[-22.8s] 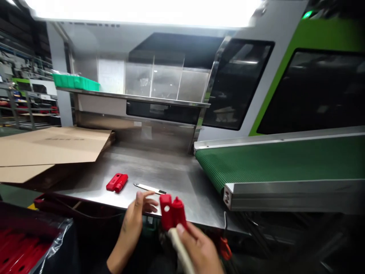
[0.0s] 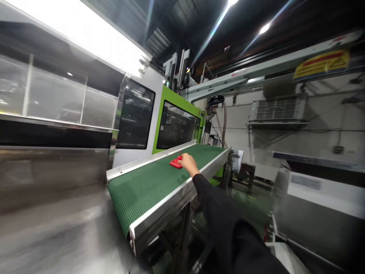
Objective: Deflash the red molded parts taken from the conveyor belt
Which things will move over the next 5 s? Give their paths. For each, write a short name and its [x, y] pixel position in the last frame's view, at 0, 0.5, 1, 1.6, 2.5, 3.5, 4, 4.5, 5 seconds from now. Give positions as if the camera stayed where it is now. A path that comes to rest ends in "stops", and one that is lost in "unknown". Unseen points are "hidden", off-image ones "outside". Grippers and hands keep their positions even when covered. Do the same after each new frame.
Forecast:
pair of red molded parts joined by a sprue: [177, 162] [161, 177] [120, 218] outside outside hidden hidden hidden hidden

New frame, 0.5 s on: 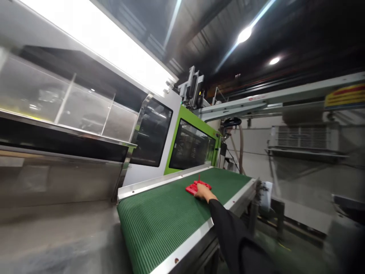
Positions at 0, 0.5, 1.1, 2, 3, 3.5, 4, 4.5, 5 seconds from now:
pair of red molded parts joined by a sprue: [188, 211] outside hidden hidden hidden hidden hidden hidden hidden

